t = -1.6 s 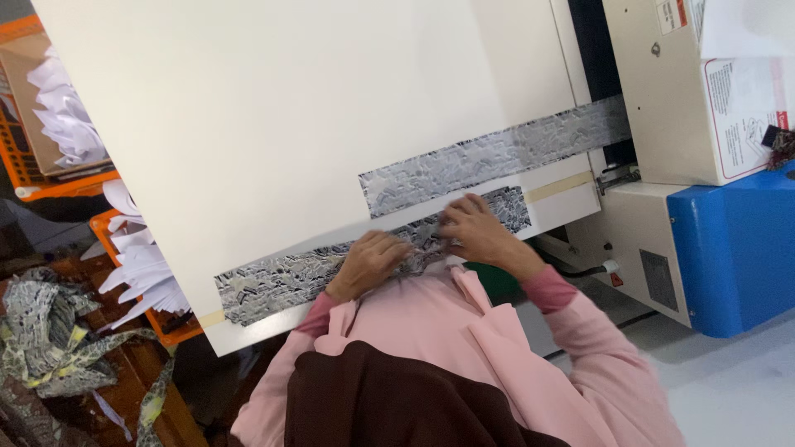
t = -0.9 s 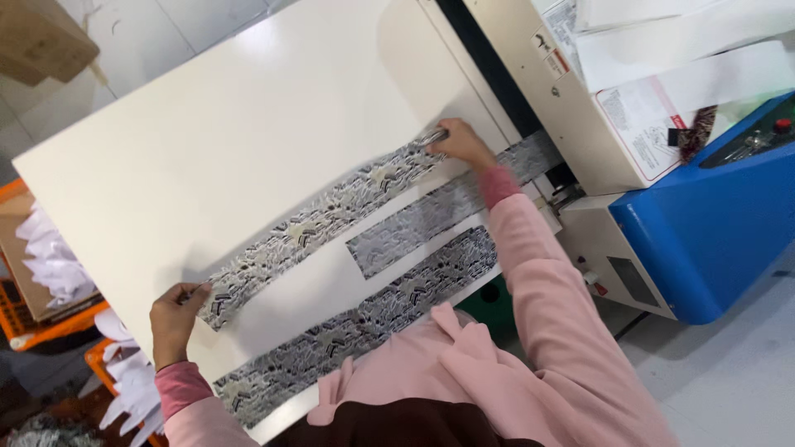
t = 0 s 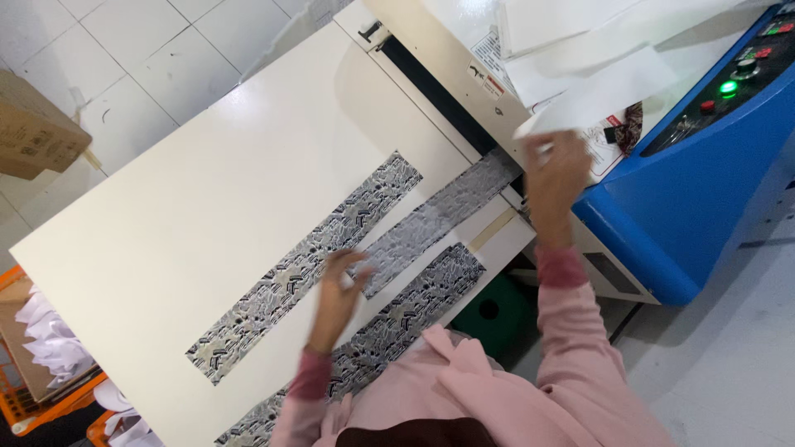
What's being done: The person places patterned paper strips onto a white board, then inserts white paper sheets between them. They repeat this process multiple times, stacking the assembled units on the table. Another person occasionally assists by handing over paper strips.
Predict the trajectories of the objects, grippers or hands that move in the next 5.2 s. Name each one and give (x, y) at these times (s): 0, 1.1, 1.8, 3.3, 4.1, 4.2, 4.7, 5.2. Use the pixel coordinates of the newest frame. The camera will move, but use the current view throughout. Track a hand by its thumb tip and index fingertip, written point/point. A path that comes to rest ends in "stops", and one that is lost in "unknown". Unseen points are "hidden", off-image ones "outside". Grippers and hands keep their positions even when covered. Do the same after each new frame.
translucent white sheet strip: (599, 94) (296, 255) (286, 256) (305, 284) (305, 311) (297, 314) (327, 295) (280, 284)
translucent white sheet strip: (599, 94) (300, 257) (292, 259) (248, 296) (335, 340) (332, 343) (342, 337) (342, 337)
left hand: (373, 270)/(367, 258) (195, 348)/(193, 345) (181, 341)/(185, 343) (269, 377)/(280, 362) (246, 429)/(239, 438) (211, 428)/(193, 426) (266, 328)/(267, 315) (177, 375)/(161, 348)
right hand: (532, 141)/(541, 145) (399, 164)/(401, 162) (377, 164)/(383, 162) (359, 267)/(355, 239) (409, 295)/(400, 269) (404, 297)/(400, 270) (409, 254)/(399, 233) (411, 217)/(395, 199)

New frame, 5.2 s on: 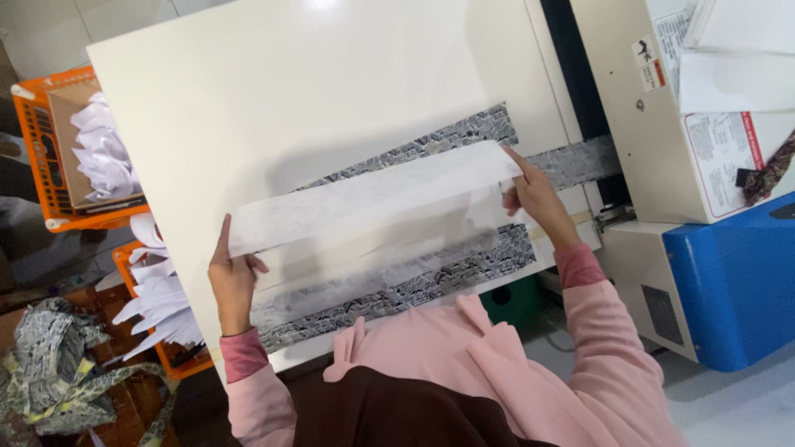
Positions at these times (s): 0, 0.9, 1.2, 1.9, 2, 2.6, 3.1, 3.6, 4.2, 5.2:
black and white patterned strip: (385, 161) (385, 161) (385, 161) (385, 161) (385, 161) (372, 172) (446, 145) (488, 137) (524, 161) (524, 161)
translucent white sheet strip: (373, 197) (381, 169) (378, 165) (331, 163) (331, 168) (358, 167) (461, 137) (498, 132) (524, 161) (524, 161)
translucent white sheet strip: (379, 273) (379, 273) (379, 273) (379, 273) (379, 273) (379, 273) (379, 273) (379, 273) (390, 266) (403, 309)
left hand: (239, 246)/(230, 214) (252, 227)/(215, 213) (252, 226)/(213, 213) (240, 217)/(192, 210) (240, 220)/(195, 210) (251, 232)/(239, 225) (354, 222)/(338, 198) (392, 215)/(378, 187) (395, 268)/(390, 256) (342, 298)/(332, 274)
right hand: (516, 179)/(504, 152) (495, 116)/(511, 97) (499, 122)/(519, 94) (492, 115)/(512, 89) (494, 116)/(515, 92) (491, 123)/(499, 113) (485, 129)/(533, 106) (522, 120)/(573, 105) (502, 219)/(506, 205) (474, 273)/(474, 253)

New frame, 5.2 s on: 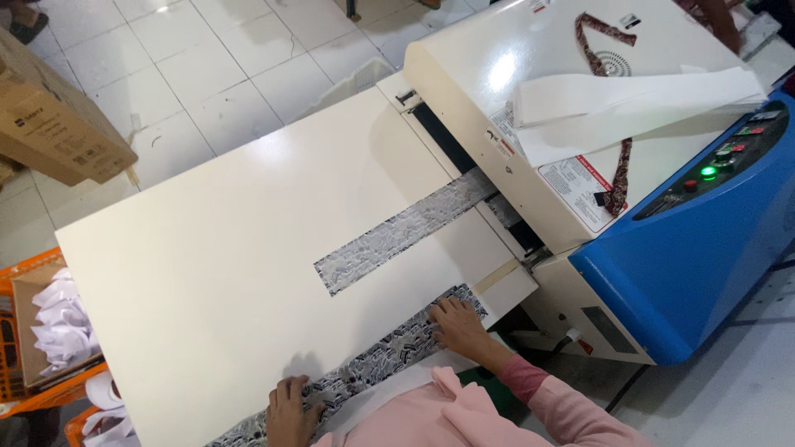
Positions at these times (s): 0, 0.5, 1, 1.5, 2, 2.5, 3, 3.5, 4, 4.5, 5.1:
black and white patterned strip: (354, 375) (360, 375) (352, 370) (354, 321) stops
translucent white sheet strip: (379, 396) (379, 396) (379, 396) (379, 396) (386, 383) (377, 353) (355, 333) (350, 326) (353, 324) (352, 314) (355, 319)
left hand: (321, 403)/(306, 380) (320, 402)/(308, 404) (316, 399)/(311, 388) (256, 375)/(256, 371) (376, 409)/(363, 380) (330, 379)/(326, 365) (228, 395)/(226, 390) (220, 414)/(216, 396) (232, 400)/(199, 398) (231, 387)/(189, 388) (229, 398)/(195, 385)
right hand: (440, 338)/(434, 318) (430, 334)/(415, 313) (403, 349)/(397, 337) (444, 264)/(443, 256) (421, 365)/(402, 345) (432, 340)/(419, 330) (452, 277)/(448, 261) (451, 263)/(462, 239) (454, 259)/(467, 237) (452, 250)/(461, 232) (453, 251)/(461, 233)

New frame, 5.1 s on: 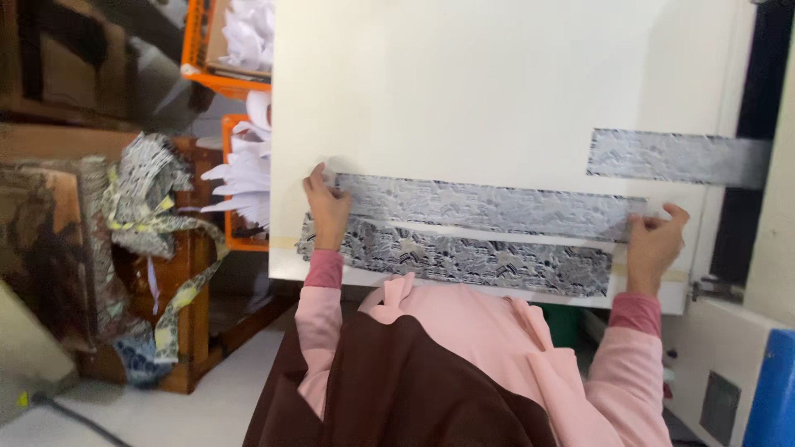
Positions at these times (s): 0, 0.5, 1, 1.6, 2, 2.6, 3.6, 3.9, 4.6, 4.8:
black and white patterned strip: (487, 209) (534, 221) (614, 231) (625, 221) stops
stack of patterned strips: (453, 257) (453, 257) (453, 257) (445, 268) (451, 263) outside outside outside outside outside
translucent white sheet strip: (487, 209) (534, 221) (614, 231) (625, 221) stops
left hand: (341, 190)/(322, 160) (403, 227)/(399, 209) (470, 234)/(473, 207) (417, 263)/(422, 239) (347, 246)/(347, 241) outside outside outside outside/(236, 1) outside/(244, 14)
right hand: (634, 216)/(667, 204) (593, 219)/(641, 219) (666, 217)/(734, 229) (550, 285)/(556, 244) (571, 265)/(574, 246) outside outside outside outside outside

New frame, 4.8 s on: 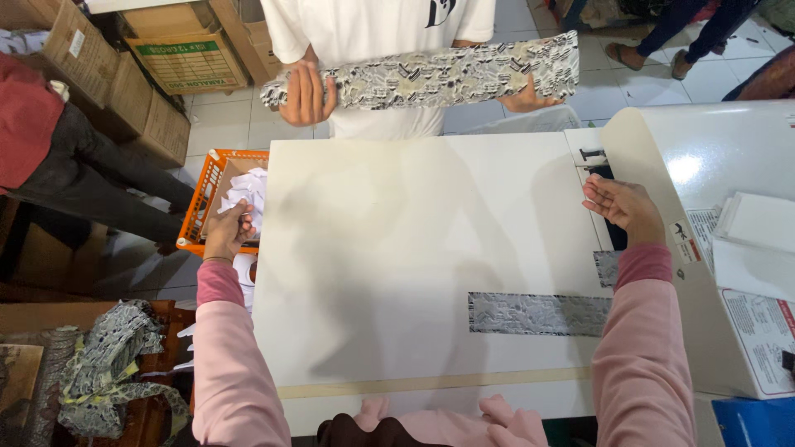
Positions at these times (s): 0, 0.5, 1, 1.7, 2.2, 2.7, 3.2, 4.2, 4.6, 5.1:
black and white patterned strip: hidden hidden hidden hidden hidden hidden hidden (495, 386) (457, 381) (467, 383)
stack of patterned strips: (422, 77) (422, 77) (422, 77) (422, 77) (424, 155) (411, 187) (439, 370) (444, 400) (438, 397) (438, 397)
left hand: (248, 192)/(257, 201) (273, 201)/(281, 210) (338, 208)/(346, 213) (347, 210)/(350, 200) (354, 159)/(357, 156) (319, 180)/(320, 172) (308, 364)/(296, 353) (383, 376)/(381, 362) (506, 389)/(514, 375) (510, 383)/(510, 377)
right hand: (595, 176)/(590, 178) (591, 191)/(587, 192) (542, 198)/(537, 198) (534, 192)/(519, 198) (497, 139)/(488, 142) (503, 178)/(499, 174) (562, 374)/(564, 362) (556, 395)/(565, 382) (558, 391)/(569, 384) (559, 394)/(567, 390)

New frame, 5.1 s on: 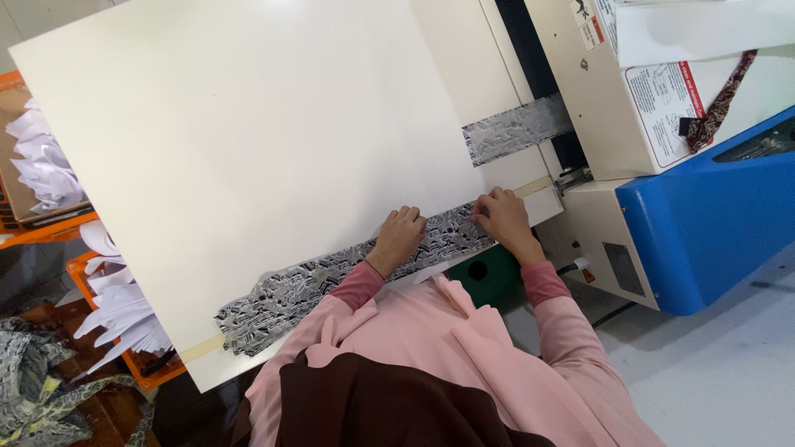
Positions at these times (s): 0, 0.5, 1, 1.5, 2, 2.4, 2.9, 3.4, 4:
black and white patterned strip: (350, 268) (407, 237) (374, 231) outside stops
translucent white sheet strip: hidden (729, 36) (729, 36) (763, 28) outside outside outside (483, 74) (344, 224)
left hand: (426, 227)/(424, 223) (311, 281)/(313, 264) (231, 277)/(218, 282) (271, 215)/(252, 190) (586, 79)/(627, 47) (677, 44)/(676, 35) (710, 45)/(712, 32) (286, 79)/(265, 100) (219, 283)/(206, 283)
right hand: (472, 218)/(478, 212) (474, 161)/(484, 149) (456, 155)/(466, 143) (619, 54)/(624, 54) (640, 53)/(670, 59) (693, 53)/(714, 55) (709, 42)/(763, 32) (637, 104)/(634, 79) (455, 166)/(457, 145)

